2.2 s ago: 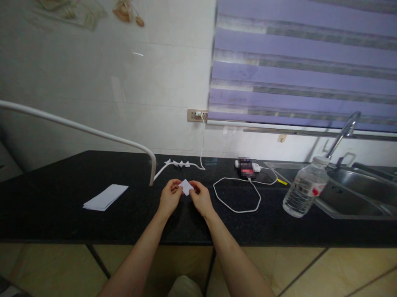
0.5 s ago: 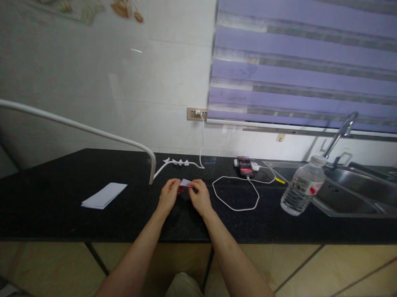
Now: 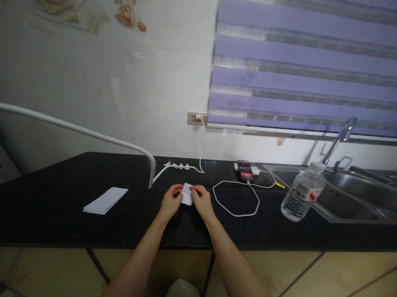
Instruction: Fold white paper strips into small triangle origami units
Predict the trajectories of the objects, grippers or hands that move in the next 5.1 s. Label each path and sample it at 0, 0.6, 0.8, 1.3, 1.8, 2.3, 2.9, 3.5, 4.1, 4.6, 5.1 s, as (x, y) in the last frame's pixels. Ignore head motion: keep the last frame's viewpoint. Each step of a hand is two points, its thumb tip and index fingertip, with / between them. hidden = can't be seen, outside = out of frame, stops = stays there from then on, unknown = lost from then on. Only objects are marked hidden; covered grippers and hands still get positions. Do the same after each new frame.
small folded white paper: (187, 194) (189, 199) (190, 201) (189, 202) stops
left hand: (183, 195)/(184, 187) (185, 195)/(185, 191) (185, 197)/(186, 190) (181, 206)/(187, 202) (181, 207)/(188, 201) stops
right hand: (195, 191)/(190, 189) (190, 196)/(191, 188) (191, 197)/(189, 194) (193, 197)/(191, 196) (193, 196)/(189, 193) (191, 198)/(189, 199) (191, 200)/(189, 200) (191, 201)/(189, 201) (191, 200)/(191, 203) (192, 200)/(193, 203) (195, 202)/(192, 205)

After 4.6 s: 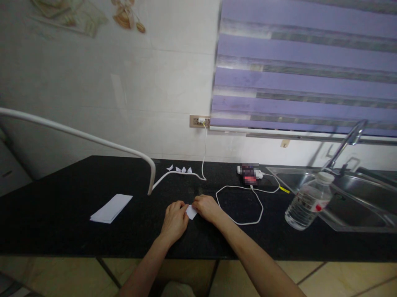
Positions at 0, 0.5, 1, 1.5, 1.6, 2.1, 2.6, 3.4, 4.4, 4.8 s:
small folded white paper: (191, 212) (192, 211) (192, 213) (194, 210) (194, 210) (193, 211) (194, 211) (190, 213) (190, 202) (189, 200)
left hand: (186, 213)/(191, 206) (186, 214)/(192, 206) (186, 215)/(192, 207) (188, 214)/(191, 208) (188, 214)/(192, 208) (189, 215)/(193, 208) (188, 215)/(193, 208) (185, 206)/(187, 202) stops
right hand: (195, 206)/(197, 209) (198, 209)/(196, 211) (199, 208)/(193, 207) (204, 207)/(201, 208) (203, 206)/(200, 207) (202, 208)/(198, 209) (202, 207)/(197, 206) (197, 204)/(193, 202) (196, 212)/(194, 196) (194, 211)/(190, 207)

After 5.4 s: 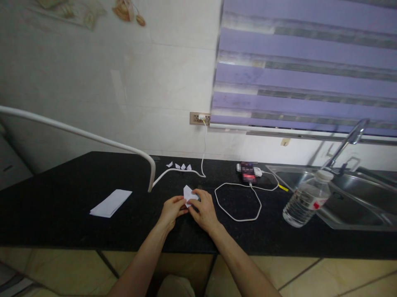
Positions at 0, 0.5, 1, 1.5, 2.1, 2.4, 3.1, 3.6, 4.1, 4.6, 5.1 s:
left hand: (187, 200)/(186, 198) (187, 201)/(186, 198) (189, 202)/(188, 199) (190, 203)/(190, 200) (190, 205)/(192, 202) (192, 205)/(194, 206) (194, 206)/(192, 212) (191, 203)/(191, 209) stops
right hand: (191, 206)/(188, 203) (191, 205)/(190, 203) (195, 201)/(193, 200) (196, 200)/(194, 200) (195, 200)/(193, 199) (196, 201)/(193, 200) (197, 200)/(194, 200) (195, 200)/(196, 193) (194, 201)/(194, 194) (195, 201)/(198, 190) (196, 201)/(197, 192)

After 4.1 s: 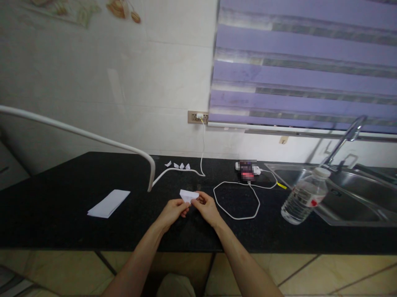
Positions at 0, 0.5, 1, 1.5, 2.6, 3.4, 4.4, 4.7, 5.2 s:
left hand: (190, 203)/(189, 210) (190, 201)/(189, 208) (190, 201)/(190, 210) (191, 202)/(190, 210) (192, 204)/(190, 212) (192, 206)/(190, 214) (187, 199)/(187, 201) (183, 197)/(184, 197) (192, 205)/(194, 204)
right hand: (192, 201)/(193, 193) (194, 200)/(196, 189) (195, 200)/(196, 191) (194, 199)/(193, 199) (192, 202)/(190, 204) (194, 198)/(192, 203) (192, 202)/(191, 207) stops

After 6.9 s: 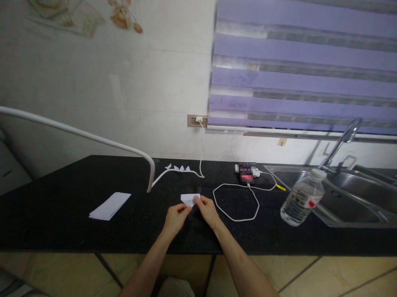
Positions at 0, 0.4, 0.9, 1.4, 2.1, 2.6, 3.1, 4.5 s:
left hand: (190, 208)/(191, 213) (191, 207)/(192, 212) (192, 207)/(193, 213) (191, 206)/(190, 212) (189, 204)/(190, 210) (188, 202)/(189, 207) (182, 198)/(183, 199) (193, 220)/(195, 212)
right hand: (197, 197)/(193, 202) (192, 202)/(190, 199) (198, 196)/(195, 206) (194, 201)/(194, 208) (193, 202)/(191, 204) (193, 203)/(189, 204) (193, 202)/(191, 205) (202, 215)/(196, 213)

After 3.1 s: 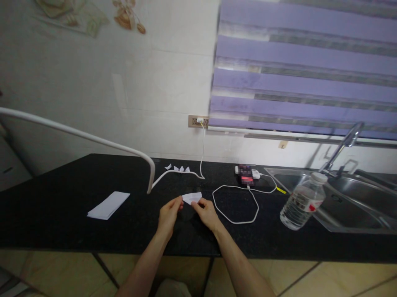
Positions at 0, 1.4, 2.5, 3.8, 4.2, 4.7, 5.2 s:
small folded white paper: (192, 197) (190, 207) (187, 208) (185, 210) (185, 208) (184, 204) (183, 205)
left hand: (181, 198)/(183, 199) (192, 221)/(195, 213) (186, 224)/(192, 218) (183, 217)/(186, 218) (182, 217)/(182, 211) (182, 208)/(184, 207) (181, 208)/(184, 207)
right hand: (193, 203)/(190, 205) (201, 216)/(195, 213) (197, 216)/(187, 213) (192, 210)/(194, 208) (196, 207)/(193, 205) stops

